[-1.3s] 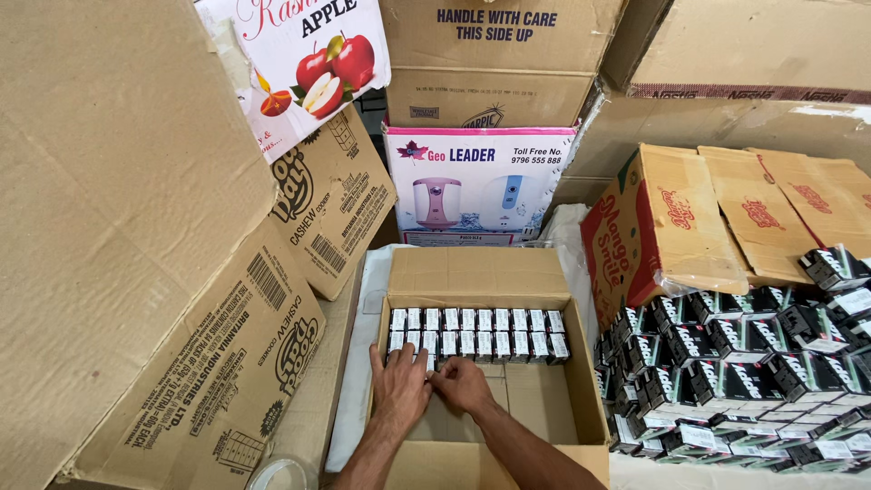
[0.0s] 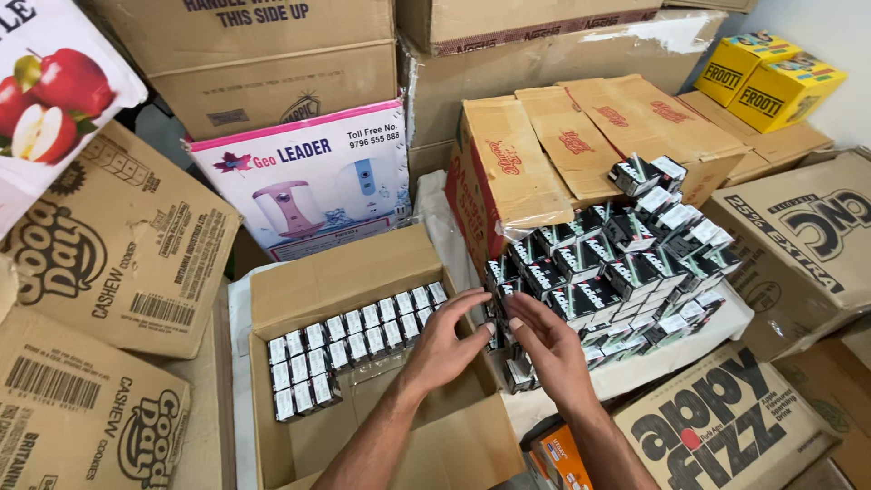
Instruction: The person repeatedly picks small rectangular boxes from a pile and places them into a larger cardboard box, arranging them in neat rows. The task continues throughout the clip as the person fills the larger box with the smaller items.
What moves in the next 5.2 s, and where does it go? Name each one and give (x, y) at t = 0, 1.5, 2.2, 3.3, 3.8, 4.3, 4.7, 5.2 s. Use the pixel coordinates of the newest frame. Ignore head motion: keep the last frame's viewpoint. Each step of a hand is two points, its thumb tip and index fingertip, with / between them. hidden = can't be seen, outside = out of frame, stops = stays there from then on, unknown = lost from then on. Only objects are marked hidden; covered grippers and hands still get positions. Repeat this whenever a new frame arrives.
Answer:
small black box with white label: hidden (540, 321) (401, 351) (342, 387) stops
left hand: (489, 324)/(492, 294) (539, 336)/(535, 292) (403, 370)/(388, 326) (337, 406)/(331, 371) (337, 404)/(328, 366) (337, 400)/(329, 370) (331, 388)/(326, 363) (396, 345)/(399, 304)
right hand: (513, 325)/(513, 294) (565, 328)/(565, 323) (401, 357)/(409, 344) (345, 391)/(347, 387) (343, 391)/(351, 387) (345, 377)/(349, 382) (350, 375)/(347, 372) (438, 316)/(437, 290)

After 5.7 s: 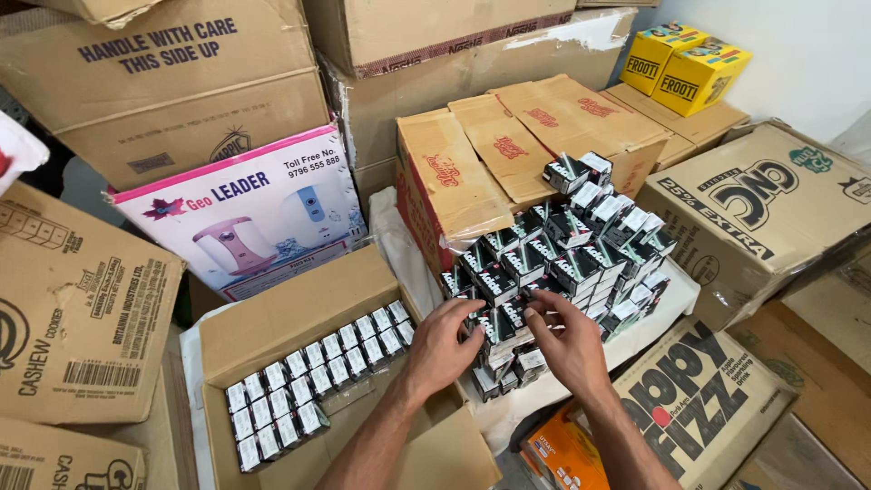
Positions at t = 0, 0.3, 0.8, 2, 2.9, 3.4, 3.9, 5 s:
small black box with white label: hidden hidden (561, 227) (395, 341) (320, 408) (320, 409) (321, 412) (329, 408)
left hand: (481, 328)/(484, 302) (515, 296)/(515, 273) (561, 244)/(554, 202) (384, 326)/(399, 317) (326, 427)/(310, 398) (324, 426)/(309, 400) (324, 429)/(310, 406) (385, 341)/(383, 322)
right hand: (530, 314)/(533, 294) (551, 276)/(561, 254) (572, 239)/(587, 219) (404, 347)/(401, 314) (326, 411)/(329, 398) (327, 414)/(328, 401) (328, 419)/(337, 409) (435, 318)/(425, 297)

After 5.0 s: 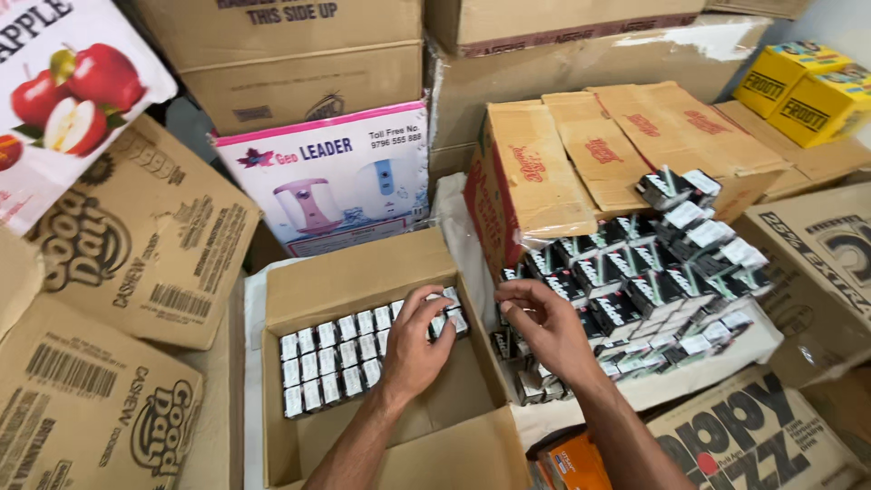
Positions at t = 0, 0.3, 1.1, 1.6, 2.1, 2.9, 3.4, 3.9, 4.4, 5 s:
small black box with white label: (735, 250) (735, 250) (761, 257) (759, 258) (553, 301) (391, 364) (387, 368) (387, 370) (388, 369) (396, 368)
left hand: (452, 321)/(453, 302) (561, 304)/(567, 287) (730, 289)/(742, 243) (727, 272)/(759, 240) (544, 321)/(545, 279) (394, 380)/(390, 347) (392, 383)/(386, 356) (387, 386)/(381, 365) (386, 381)/(378, 358) (463, 318)/(465, 292)
right hand: (506, 308)/(499, 286) (630, 301)/(628, 280) (729, 271)/(769, 237) (749, 283)/(804, 234) (568, 317)/(567, 295) (400, 367)/(402, 352) (398, 373)/(398, 366) (397, 375)/(400, 373) (399, 363)/(400, 367) (484, 315)/(479, 282)

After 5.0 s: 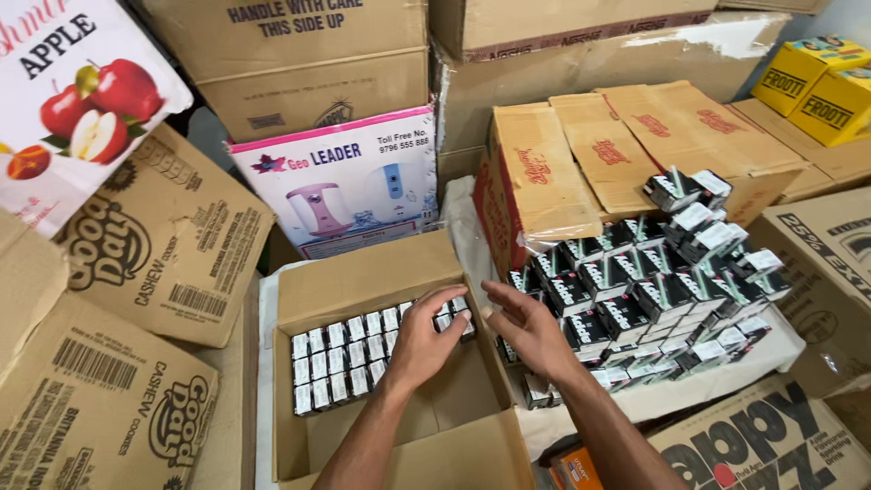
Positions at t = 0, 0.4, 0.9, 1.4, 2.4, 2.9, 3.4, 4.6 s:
small black box with white label: (671, 189) (671, 189) (671, 190) (657, 182) (450, 318) (409, 361) stops
left hand: (465, 316)/(467, 291) (631, 268)/(639, 242) (683, 214)/(653, 178) (658, 210)/(642, 166) (437, 343)/(435, 304) (407, 381)/(406, 346) stops
right hand: (485, 314)/(481, 281) (652, 251)/(657, 226) (667, 205)/(682, 155) (645, 186)/(667, 143) (446, 317)/(454, 282) (413, 363)/(416, 343) (414, 368)/(417, 363) (409, 368)/(415, 363)

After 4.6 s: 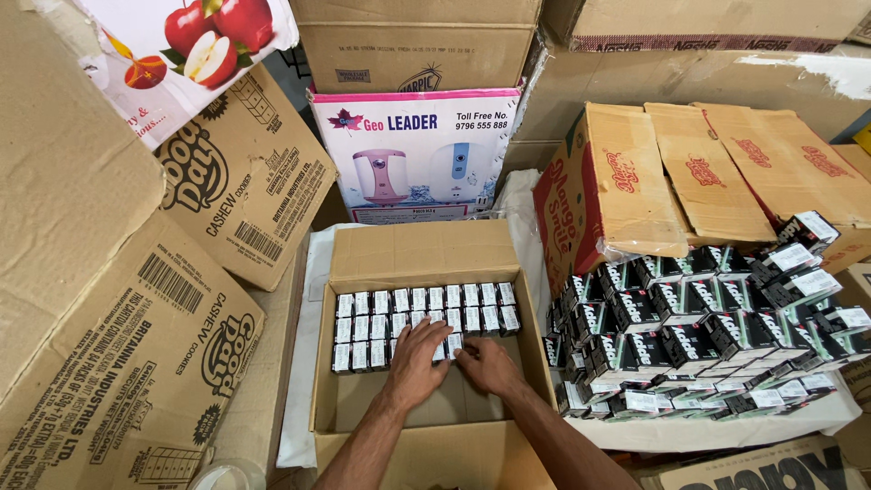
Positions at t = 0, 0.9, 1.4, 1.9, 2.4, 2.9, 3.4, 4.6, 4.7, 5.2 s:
small black box with white label: (806, 287) (806, 287) (806, 287) (811, 293) (807, 297) (695, 294) (518, 341) (471, 340) stops
left hand: (446, 361)/(450, 327) (489, 323)/(492, 278) (703, 300)/(717, 258) (807, 320)/(820, 273) (805, 307)/(806, 267) (725, 326)/(711, 254) (530, 322)/(527, 323) (486, 350)/(465, 331) (493, 367)/(478, 322) (477, 357)/(473, 333)
right hand: (455, 348)/(458, 345) (525, 312)/(518, 280) (763, 305)/(776, 273) (822, 307)/(860, 275) (816, 316)/(865, 273) (697, 331)/(737, 287) (531, 339)/(530, 327) (476, 326)/(480, 328) (482, 329)/(486, 326) (480, 348)/(484, 341)

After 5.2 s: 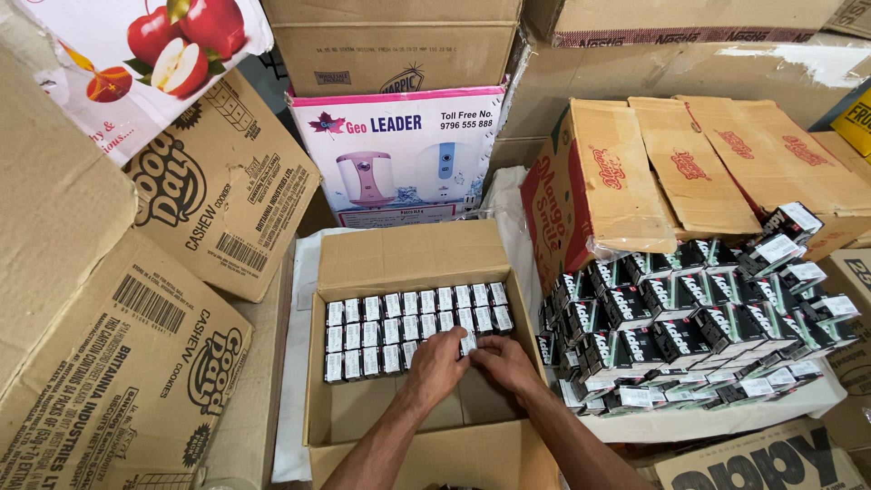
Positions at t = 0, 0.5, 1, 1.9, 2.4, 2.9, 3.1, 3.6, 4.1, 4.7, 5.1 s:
small black box with white label: (467, 344) (468, 349) (469, 346) (488, 349) (488, 349) (488, 349) (488, 349) hidden hidden hidden hidden
small black box with white label: (773, 253) (773, 253) (773, 253) (773, 253) (773, 252) (780, 255) (737, 264) (548, 314) (484, 337) (482, 344) (483, 344)
left hand: (470, 358)/(465, 334) (469, 361)/(468, 342) (462, 351)/(465, 349) (678, 318)/(679, 291) (805, 242)/(765, 233) (786, 260)/(763, 236) (754, 292)/(751, 237) (567, 346)/(551, 295) (492, 358)/(488, 323) (482, 361)/(477, 330) (478, 361)/(473, 330)
right hand: (472, 350)/(476, 342) (470, 357)/(472, 347) (478, 348)/(482, 327) (717, 307)/(719, 279) (779, 277)/(808, 257) (794, 278)/(841, 274) (765, 294)/(815, 257) (572, 339)/(571, 296) (497, 350)/(501, 325) (493, 348)/(499, 329) (495, 350)/(494, 336)

